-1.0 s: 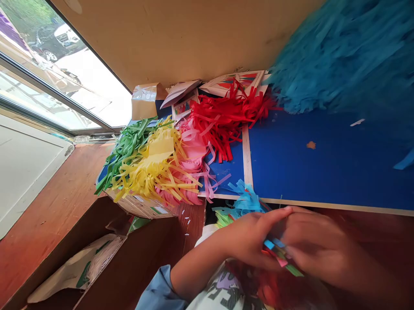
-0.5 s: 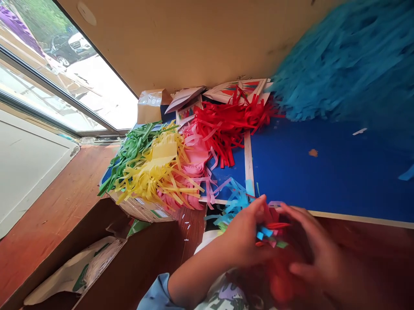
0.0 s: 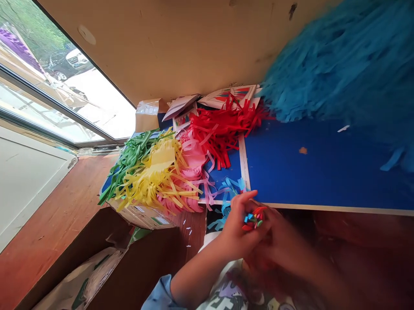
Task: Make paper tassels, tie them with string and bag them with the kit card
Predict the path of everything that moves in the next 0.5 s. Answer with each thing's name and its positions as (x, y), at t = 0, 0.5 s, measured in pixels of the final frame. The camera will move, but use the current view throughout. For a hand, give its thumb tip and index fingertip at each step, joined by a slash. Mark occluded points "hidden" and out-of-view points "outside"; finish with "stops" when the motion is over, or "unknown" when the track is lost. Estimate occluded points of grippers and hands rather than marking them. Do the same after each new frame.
left hand: (269, 225)/(257, 193) (278, 234)/(252, 191)
right hand: (253, 233)/(242, 210) (251, 228)/(246, 224)

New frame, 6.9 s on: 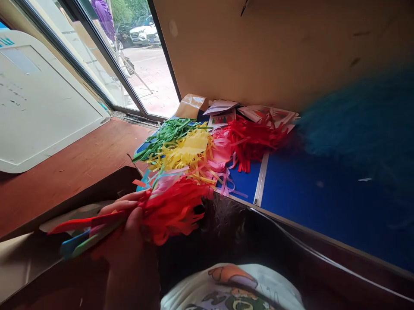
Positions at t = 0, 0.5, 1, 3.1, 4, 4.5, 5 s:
multicolored paper tassel bundle: (152, 211) (181, 209) (180, 216) (214, 221) (227, 223) (249, 236) (259, 256)
thin white ribbon: hidden hidden (326, 208) (326, 208) (266, 203) (220, 198) (267, 198)
left hand: (145, 205)/(134, 208) (173, 202)/(166, 206) (169, 210)/(168, 212) (212, 213)/(216, 210) (232, 206)/(232, 205) (249, 202)/(246, 202) (263, 221)/(259, 222)

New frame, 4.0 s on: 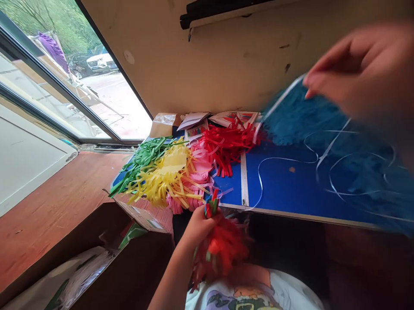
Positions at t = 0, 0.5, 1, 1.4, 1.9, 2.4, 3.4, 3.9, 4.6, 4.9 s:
multicolored paper tassel bundle: (220, 237) (242, 242) (256, 260) (234, 245) (241, 245) (239, 250) (236, 244) (238, 221) (245, 237) (245, 237)
thin white ribbon: (246, 206) (199, 217) (241, 203) (223, 225) (228, 226) (224, 229) (230, 238) (235, 234) (238, 240) (239, 232)
left hand: (221, 217)/(221, 216) (235, 209)/(233, 208) (252, 223)/(249, 225) (236, 216)/(232, 218) (242, 227)/(241, 221) (244, 229)/(243, 224) (242, 227)/(242, 224) (236, 221)/(237, 216) (245, 224)/(244, 212) (252, 220)/(240, 211)

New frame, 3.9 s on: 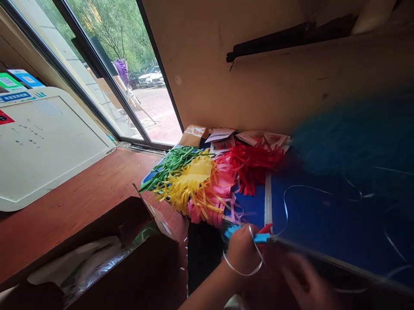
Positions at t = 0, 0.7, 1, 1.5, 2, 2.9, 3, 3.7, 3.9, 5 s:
multicolored paper tassel bundle: (262, 245) (269, 266) (271, 266) (273, 257) (283, 255) (292, 268) (293, 266) (289, 258) (291, 264) (276, 252)
thin white ribbon: (259, 258) (264, 266) (266, 258) (268, 252) (276, 250) (295, 246) (298, 248) (289, 254) (278, 239) (258, 256)
left hand: (260, 244)/(261, 239) (270, 251)/(270, 237) (279, 249)/(265, 234) (284, 252)/(263, 224) (284, 265)/(267, 234) (289, 244)/(295, 242) (292, 247)/(293, 244) (272, 239)/(264, 231) (304, 257)/(273, 204) (278, 238)/(272, 228)

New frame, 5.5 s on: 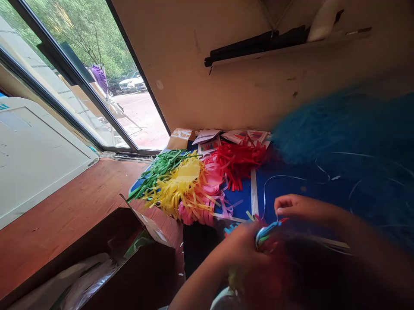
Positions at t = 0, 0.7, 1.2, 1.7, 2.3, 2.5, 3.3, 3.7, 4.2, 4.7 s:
multicolored paper tassel bundle: (265, 254) (248, 227) (255, 236) (245, 226) (248, 227) (242, 218) (251, 225) (261, 259) (262, 257) (245, 256)
thin white ribbon: (277, 220) (249, 235) (268, 222) (245, 238) (261, 212) (248, 222) (264, 242) (294, 252) (289, 259) (275, 264)
left hand: (271, 259)/(269, 240) (249, 220)/(249, 214) (273, 247)/(266, 231) (249, 220)/(246, 216) (262, 231)/(261, 222) (246, 216)/(247, 213) (253, 220)/(253, 214) (283, 287)/(292, 273) (280, 279)/(288, 259) (259, 274)/(269, 263)
right hand: (274, 212)/(280, 219) (262, 249)/(257, 258) (269, 204)/(273, 208) (260, 248)/(257, 259) (248, 205)/(257, 205) (255, 244)/(255, 247) (274, 273)/(285, 283) (293, 227)/(296, 240) (288, 235)/(292, 250) (280, 245)/(276, 250)

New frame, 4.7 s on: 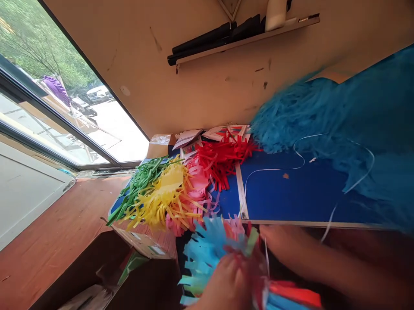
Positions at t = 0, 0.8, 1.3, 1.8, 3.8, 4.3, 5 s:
multicolored paper tassel bundle: (236, 263) (254, 248) (244, 232) hidden (263, 255) (245, 241) (247, 234)
thin white ribbon: (267, 263) (266, 243) (247, 237) (247, 235) (264, 249) (245, 236) (249, 225)
left hand: (251, 279)/(260, 264) (276, 264)/(268, 249) (252, 231)/(248, 226) unknown
right hand: (269, 242)/(266, 247) (264, 214)/(271, 227) (267, 284)/(262, 279) (268, 255)/(258, 251) (259, 233)/(256, 231) (255, 254)/(245, 240) (248, 239)/(246, 235)

